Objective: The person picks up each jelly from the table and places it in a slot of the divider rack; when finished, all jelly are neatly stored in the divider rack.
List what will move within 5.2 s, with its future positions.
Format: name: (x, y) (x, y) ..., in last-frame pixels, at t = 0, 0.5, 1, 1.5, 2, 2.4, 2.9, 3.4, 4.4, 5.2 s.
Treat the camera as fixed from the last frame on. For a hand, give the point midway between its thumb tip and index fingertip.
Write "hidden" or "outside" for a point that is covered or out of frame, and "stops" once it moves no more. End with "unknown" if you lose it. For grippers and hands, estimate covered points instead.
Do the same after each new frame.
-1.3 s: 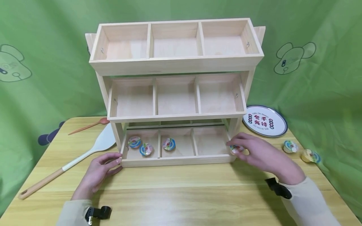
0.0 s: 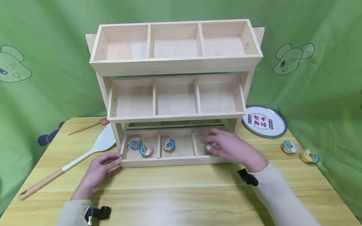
pink jelly cup with blue-rimmed lid: (210, 146) (196, 147) (185, 149) (182, 149) (181, 149) (183, 148) stops
right hand: (213, 146) (199, 145) (189, 147) (189, 149) (188, 149) (193, 148) (207, 146) (221, 146) (257, 147) (288, 142)

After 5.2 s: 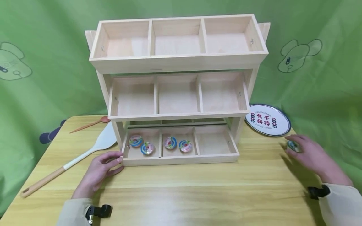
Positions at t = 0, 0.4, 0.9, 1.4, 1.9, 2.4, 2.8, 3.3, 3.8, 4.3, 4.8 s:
white jelly cup with blue-rimmed lid: (294, 146) (294, 147) (293, 146) (289, 147) (283, 148) (274, 151) (268, 150) (262, 150) (252, 150) (238, 147) (223, 142)
right hand: (292, 142) (294, 144) (295, 144) (290, 145) (284, 147) (275, 150) (268, 149) (262, 150) (253, 150) (239, 147) (226, 143)

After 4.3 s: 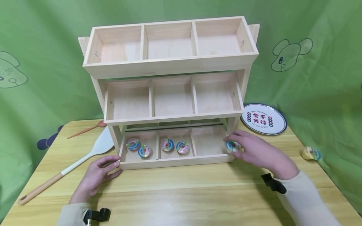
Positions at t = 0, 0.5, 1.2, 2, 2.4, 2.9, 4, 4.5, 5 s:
white jelly cup with blue-rimmed lid: (234, 147) (219, 143) (207, 140) (199, 137) stops
right hand: (235, 147) (222, 143) (211, 139) (203, 138) (204, 138) (203, 138) (221, 141) (233, 146) (244, 148)

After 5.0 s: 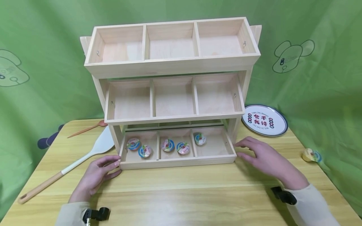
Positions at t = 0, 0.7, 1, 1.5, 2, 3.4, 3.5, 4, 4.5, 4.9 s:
yellow jelly cup with blue-rimmed lid: (312, 156) (312, 156) (311, 156) (311, 156) (310, 156) (304, 158) (302, 158) (292, 158) (279, 159) (271, 158)
right hand: (245, 149) (265, 150) (282, 149) (306, 151) (311, 152) (301, 155) (299, 155) (289, 156) (277, 156) (270, 156)

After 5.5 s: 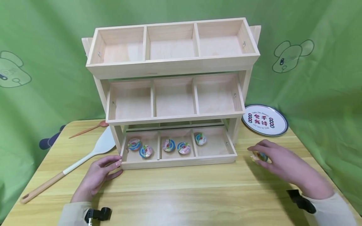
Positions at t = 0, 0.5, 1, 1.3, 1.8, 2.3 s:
yellow jelly cup with blue-rimmed lid: (259, 156) (245, 154) (231, 147) (225, 146) (220, 146) (218, 146)
right hand: (259, 155) (247, 153) (234, 147) (227, 145) (223, 146) (222, 147)

